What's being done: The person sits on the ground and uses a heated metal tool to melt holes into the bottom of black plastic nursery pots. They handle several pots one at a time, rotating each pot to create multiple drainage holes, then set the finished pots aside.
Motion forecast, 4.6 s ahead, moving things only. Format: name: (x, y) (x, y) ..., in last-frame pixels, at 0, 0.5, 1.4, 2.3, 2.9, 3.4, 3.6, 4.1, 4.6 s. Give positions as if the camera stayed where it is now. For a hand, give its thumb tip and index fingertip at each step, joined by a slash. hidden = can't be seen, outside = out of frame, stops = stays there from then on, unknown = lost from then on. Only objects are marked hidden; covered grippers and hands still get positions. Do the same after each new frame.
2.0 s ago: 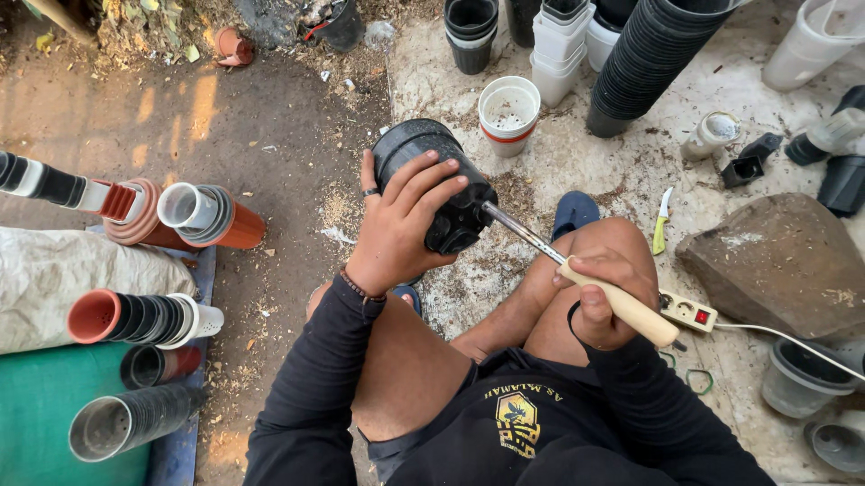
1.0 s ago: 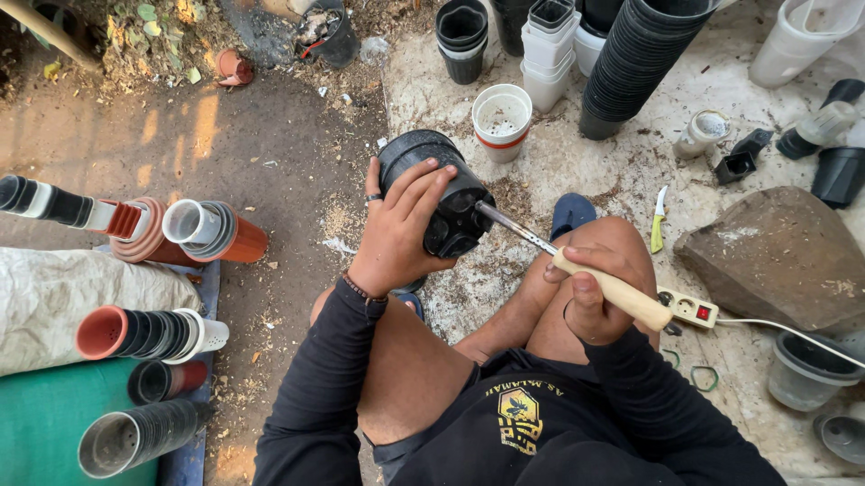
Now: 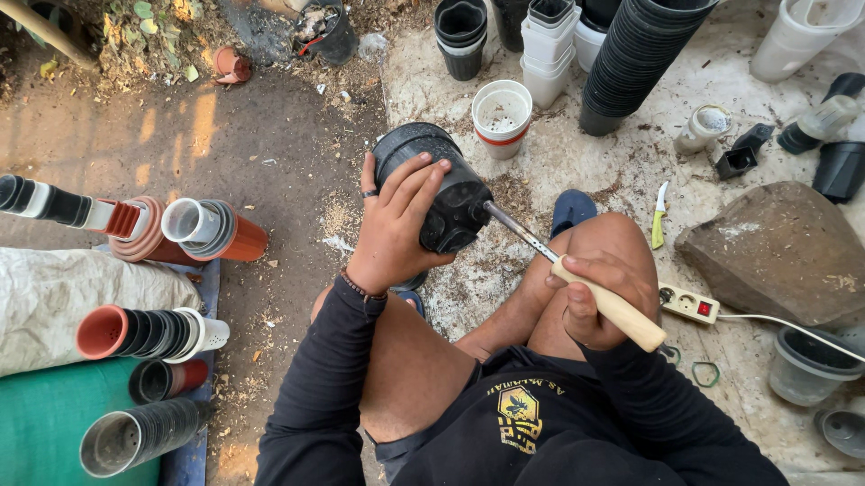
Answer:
soldering iron with wooden handle: (572, 275) (574, 283) (570, 285) (557, 287) (547, 301) (547, 293) (547, 293) (542, 301) (546, 289)
left hand: (453, 255)/(444, 169) (447, 250)/(425, 162) (445, 240)/(405, 151) (450, 245)/(419, 155) (450, 246)/(428, 160) (452, 241)/(428, 153) (452, 239)/(429, 153) (450, 246)/(432, 155) (452, 239)/(434, 154)
right hand: (572, 281)/(571, 259) (582, 290)/(574, 271) (575, 295)/(567, 275) (558, 292)/(554, 273) (540, 308)/(540, 289) (542, 299)/(544, 280) (543, 303)/(542, 283) (535, 313)/(534, 292) (540, 299)/(539, 276)

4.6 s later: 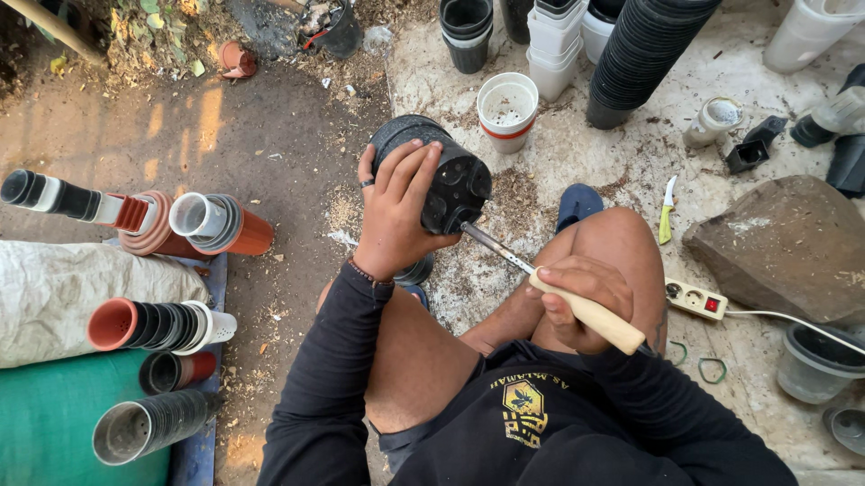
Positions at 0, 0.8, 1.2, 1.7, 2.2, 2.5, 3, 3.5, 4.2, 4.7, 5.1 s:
black plastic nursery pot: (431, 175) (435, 175) (437, 178) (439, 179) (441, 179) (439, 179) (441, 180) (442, 184) stops
left hand: (456, 233)/(438, 147) (461, 232)/(431, 144) (462, 239)/(446, 150) (463, 241)/(447, 153) (463, 238)/(447, 153) (465, 236)/(443, 151) (464, 239)/(450, 155) (464, 243)/(451, 147) (470, 243)/(445, 147) (471, 245)/(460, 159) (471, 243)/(460, 156)
right hand: (544, 295)/(543, 272) (559, 299)/(555, 276) (547, 296)/(543, 278) (541, 293)/(541, 272) (538, 296)/(540, 274) (562, 293)/(558, 273) (548, 303)/(544, 280) (546, 291)/(543, 271) (566, 295)/(563, 270) (548, 295)/(547, 274) (554, 288)/(552, 265)

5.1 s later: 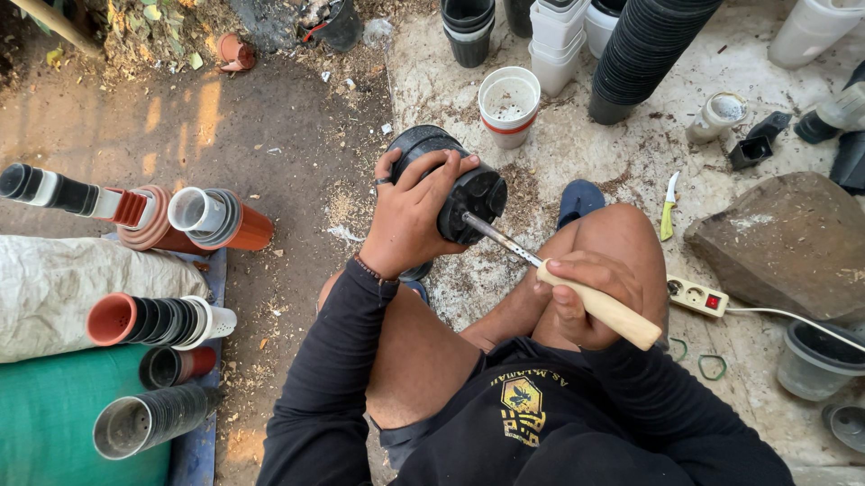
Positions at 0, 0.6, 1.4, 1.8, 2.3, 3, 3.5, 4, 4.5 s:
soldering iron with wooden handle: (558, 277) (569, 279) (561, 271) (559, 273) (579, 271) (568, 272) (569, 265) (586, 267) (580, 268)
left hand: (471, 240)/(459, 152) (470, 243)/(459, 158) (473, 236)/(473, 167) (471, 240)/(470, 166) (468, 243)/(474, 171) (466, 247)/(470, 171) (466, 244)/(471, 173) stops
right hand: (554, 286)/(552, 263) (572, 290)/(566, 265) (556, 279)/(557, 257) (558, 286)/(556, 262) (579, 281)/(579, 259) (563, 280)/(563, 260) (564, 274)/(565, 252) (592, 274)/(585, 253) (575, 275)/(574, 254)

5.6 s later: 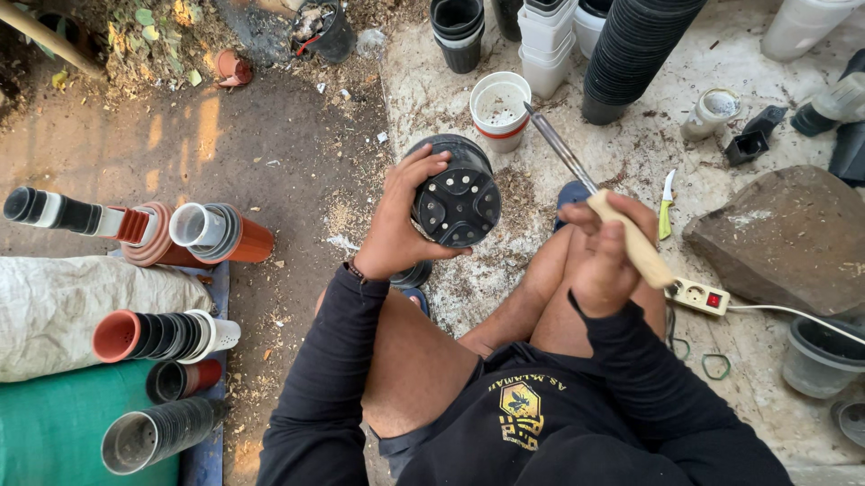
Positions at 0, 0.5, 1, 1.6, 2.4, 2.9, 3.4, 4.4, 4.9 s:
soldering iron with wooden handle: (599, 200) (580, 174) (624, 171) (591, 169) (588, 172) (586, 167) (591, 165) (568, 234) (539, 259)
black plastic nursery pot: (451, 192) (516, 178) (625, 15) outside hidden hidden hidden outside outside
black plastic nursery pot: hidden (387, 258) (387, 258) (387, 258) (387, 258) (375, 248) (363, 236) (380, 193) (409, 188)
left hand: (466, 253)/(442, 167) (472, 203)/(481, 161) (524, 93)/(516, 61) outside (377, 289)/(340, 241) (385, 261)/(348, 234) (370, 254)/(332, 210) (403, 253)/(385, 171) (431, 255)/(429, 179)
right hand: (617, 226)/(612, 196) (586, 189)/(589, 166) (634, 177)/(627, 166) (599, 173)/(594, 163) (601, 178)/(598, 167) (597, 171)/(594, 161) (598, 168)/(598, 155) (603, 247)/(584, 227) (555, 280)/(546, 256)

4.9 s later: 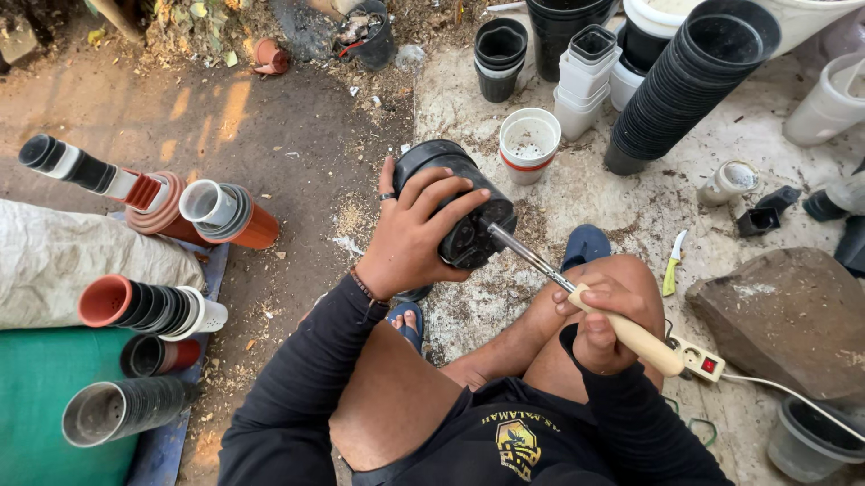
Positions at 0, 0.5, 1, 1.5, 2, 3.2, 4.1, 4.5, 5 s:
soldering iron with wooden handle: (584, 297) (574, 304) (565, 304) (576, 305) (573, 308) (595, 312) (590, 304) (615, 284) (594, 308)
left hand: (465, 273)/(485, 198) (462, 276)/(494, 200) (466, 273)/(499, 202) (474, 267)/(489, 196) (473, 268)/(484, 200) (471, 269)/(489, 191) (475, 264)/(502, 200) (466, 266)/(505, 206) (474, 265)/(498, 201)
right hand: (599, 322)/(591, 295) (583, 323)/(580, 303) (566, 321)/(565, 304) (585, 316)/(580, 302) (573, 316)/(572, 305) (597, 322)/(598, 305) (588, 308)/(588, 294) (633, 286)/(617, 277) (599, 314)/(594, 299)

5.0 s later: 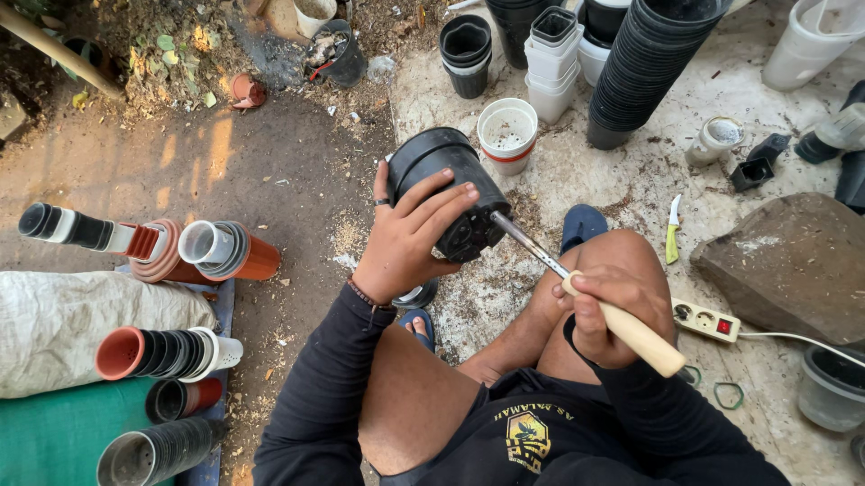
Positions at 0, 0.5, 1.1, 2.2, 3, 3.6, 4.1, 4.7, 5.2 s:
soldering iron with wooden handle: (582, 289) (622, 273) (594, 287) (583, 277) (595, 265) (594, 280) (588, 279) (598, 259) (608, 263)
left hand: (464, 264)/(474, 197) (460, 266)/(463, 198) (461, 268)/(471, 204) (455, 268)/(465, 198) (459, 265)/(457, 197) (456, 264)/(453, 200) (454, 269)/(459, 202) (452, 270)/(457, 202) (449, 264)/(444, 192)
right hand: (588, 294)/(582, 280) (646, 283)/(632, 267) (600, 289)/(591, 276) (592, 284)/(587, 270) (610, 275)/(596, 261) (604, 281)/(595, 271) (595, 287)/(590, 273) (612, 263)/(597, 254) (632, 267)/(612, 254)

